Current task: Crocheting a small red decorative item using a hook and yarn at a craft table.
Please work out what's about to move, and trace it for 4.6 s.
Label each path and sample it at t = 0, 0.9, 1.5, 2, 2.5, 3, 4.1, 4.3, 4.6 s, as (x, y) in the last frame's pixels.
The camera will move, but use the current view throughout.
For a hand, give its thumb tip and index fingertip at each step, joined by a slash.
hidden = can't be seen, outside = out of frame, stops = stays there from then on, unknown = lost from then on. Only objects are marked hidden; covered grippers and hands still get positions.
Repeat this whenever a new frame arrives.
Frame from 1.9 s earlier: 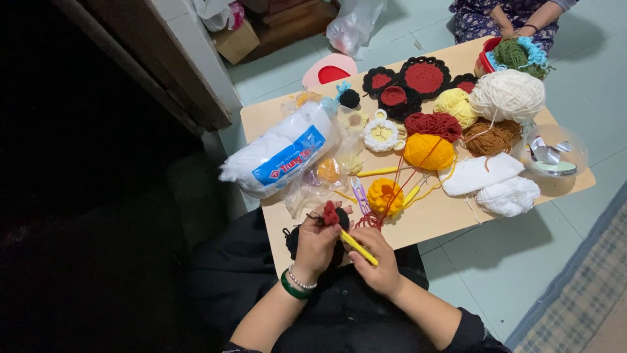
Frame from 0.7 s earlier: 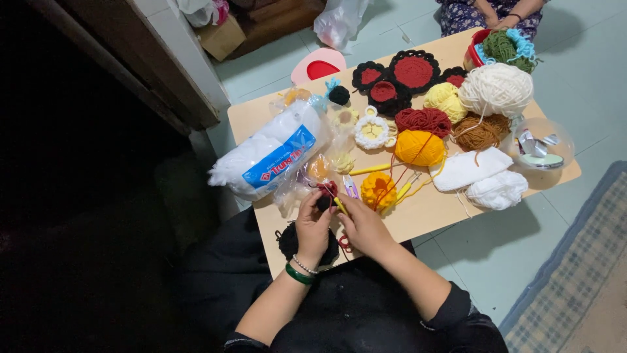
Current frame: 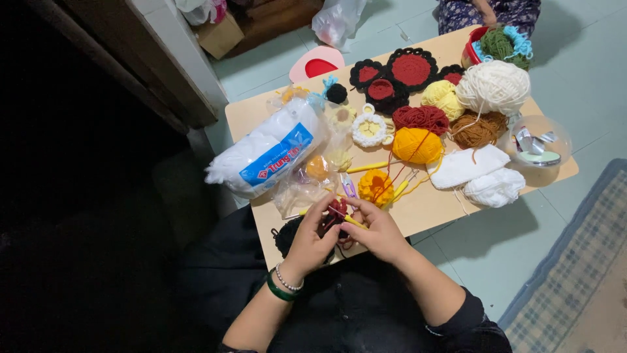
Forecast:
yellow crochet hook: (353, 222) (361, 235) (364, 236) (364, 240) (362, 234) (354, 229) (346, 234) (343, 239) (341, 241)
small red and black crochet piece: (333, 218) (345, 227) (345, 233) (343, 244) (344, 243) (336, 235) (329, 233) (322, 235) (321, 238)
left hand: (339, 226)/(332, 190) (336, 238)/(339, 226) (337, 243)/(340, 231) (330, 240)/(332, 243) (333, 249)/(334, 244) (334, 261)/(325, 232) (338, 251)/(328, 226) (334, 250)/(326, 228) (333, 249)/(326, 227)
right hand: (345, 225)/(346, 197) (344, 242)/(343, 217) (350, 245)/(344, 222) (350, 253)/(340, 237) (349, 246)/(341, 236) (345, 240)/(339, 228) (345, 241)/(346, 219) (354, 245)/(351, 229) (355, 251)/(345, 247)

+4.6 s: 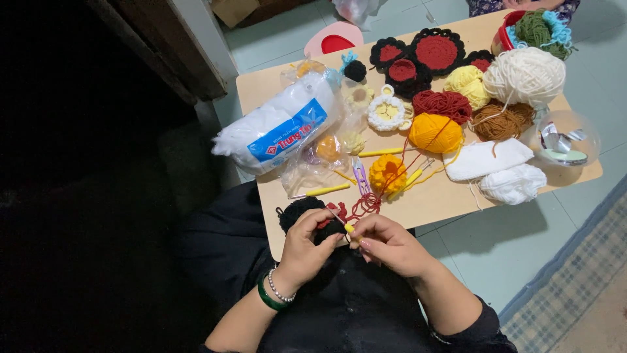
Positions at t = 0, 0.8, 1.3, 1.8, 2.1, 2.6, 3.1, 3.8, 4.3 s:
yellow crochet hook: (350, 228) (385, 239) (397, 249) (389, 262) (377, 271) (373, 265) (374, 240) (368, 237) (367, 241)
small red and black crochet piece: (329, 224) (330, 226) (333, 228) (330, 228) (329, 227) (332, 228) (336, 216) (342, 208) (336, 211)
left hand: (341, 236)/(335, 213) (343, 243)/(339, 217) (338, 246)/(340, 222) (340, 245)/(335, 217) (342, 245)/(329, 220) (349, 248)/(334, 216) (350, 244)/(328, 191) (340, 242)/(339, 240) (342, 238)/(342, 231)
right hand: (363, 239)/(353, 234) (380, 238)/(370, 232) (383, 247)/(379, 252) (377, 259)/(368, 255) (372, 274)/(358, 263) (362, 268)/(355, 255) (362, 236)/(356, 228) (357, 232)/(355, 226) (355, 237)/(352, 230)

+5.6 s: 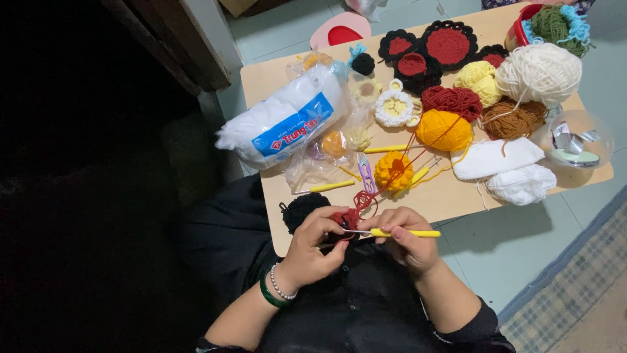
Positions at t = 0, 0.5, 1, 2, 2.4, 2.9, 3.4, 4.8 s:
yellow crochet hook: (394, 233) (389, 228) (385, 225) (396, 240) (405, 238) (404, 238) (401, 237) (405, 269)
small red and black crochet piece: (344, 225) (347, 226) (353, 220) (366, 216) (373, 214) (370, 220) (363, 228) (353, 226)
left hand: (348, 239)/(341, 233) (333, 225)/(335, 227) (343, 228)/(348, 224) (357, 234)/(353, 213) (356, 231)/(357, 228) (372, 240)/(361, 196) (368, 250)/(363, 203) (358, 243)/(344, 206)
right hand: (394, 229)/(385, 232) (393, 222)/(387, 225) (387, 220)/(383, 221) (390, 232)/(387, 231) (391, 225)/(388, 221) (396, 231)/(393, 225) (399, 235)/(392, 233) (394, 270)/(387, 263)

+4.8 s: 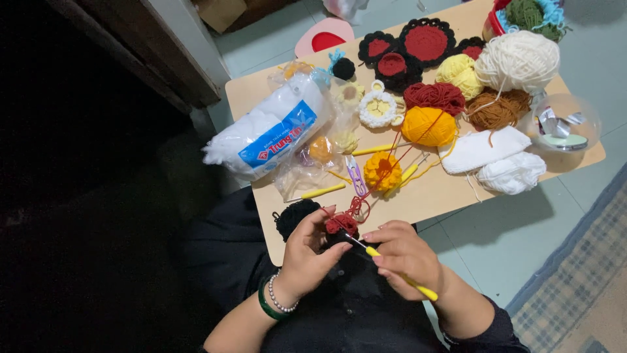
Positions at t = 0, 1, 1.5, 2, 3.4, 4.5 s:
yellow crochet hook: (394, 269) (378, 264) (373, 260) (373, 251) (365, 255) (361, 265)
small red and black crochet piece: (342, 230) (344, 226) (341, 222) (336, 217) (331, 219) (325, 231)
loose tangle of red yarn: (359, 208) (359, 208) (359, 208) (359, 208) (359, 208) (334, 206)
left hand: (348, 246)/(332, 211) (353, 241)/(326, 199) (350, 238)/(326, 196) (345, 232)/(314, 195) (338, 234)/(308, 195) (326, 247)/(323, 202)
right hand: (384, 271)/(376, 264) (367, 264)/(362, 254) (367, 261)/(362, 246) (371, 254)/(363, 238) (362, 263)/(353, 245) (356, 272)/(349, 265)

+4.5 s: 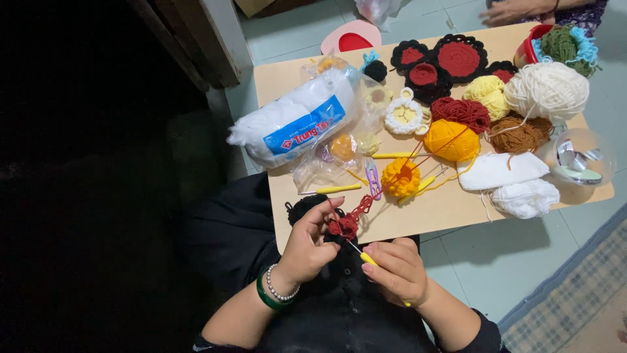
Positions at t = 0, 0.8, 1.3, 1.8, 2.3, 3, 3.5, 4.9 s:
yellow crochet hook: (377, 269) (400, 274) (393, 254) (395, 248) (388, 231) (385, 225) (400, 236) (418, 234)
small red and black crochet piece: (341, 230) (346, 236) (353, 236) (352, 231) (349, 222) (350, 226) (347, 229) (385, 224)
loose tangle of red yarn: (362, 206) (363, 207) (367, 202) (369, 207) (364, 202) (374, 204) (363, 204) (381, 195)
left hand: (340, 246)/(343, 201) (336, 249)/(353, 211) (353, 244)/(359, 207) (360, 246)/(348, 200) (364, 241)/(353, 196) (356, 232)/(338, 180) (354, 238)/(338, 183) (383, 232)/(374, 180)
right hand: (371, 274)/(365, 267) (394, 279)/(379, 269) (396, 255)/(380, 248) (401, 246)/(382, 241) (391, 222)/(374, 224) (392, 218)/(375, 214) (400, 235)/(386, 232) (404, 227)/(405, 226)

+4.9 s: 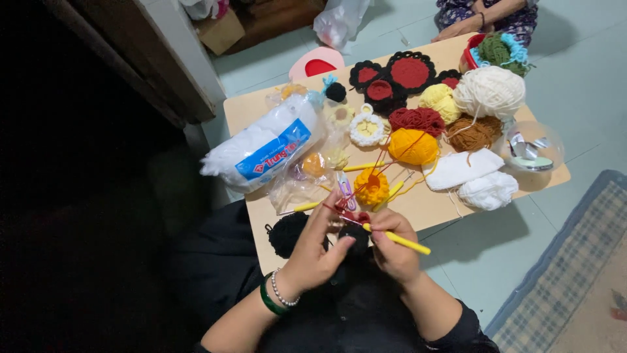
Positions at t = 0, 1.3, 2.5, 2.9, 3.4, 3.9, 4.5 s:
yellow crochet hook: (388, 235) hidden (398, 240) (398, 240) (398, 239) (399, 237) (402, 242)
small red and black crochet piece: (355, 230) hidden (364, 255) (368, 250) (365, 247) (370, 246) (372, 244)
loose tangle of red yarn: (346, 203) (371, 127) (363, 125) stops
left hand: (352, 238)/(337, 190) (374, 101)/(372, 106) (348, 242)/(348, 247) (339, 241)/(341, 242) (344, 231)/(335, 230) (344, 239)/(343, 254) (355, 244)/(358, 252)
right hand: (375, 230)/(375, 230) outside (378, 249)/(378, 251) (375, 244)/(374, 247) (373, 241)/(371, 243) (376, 241)/(373, 243) (378, 243)/(376, 243)

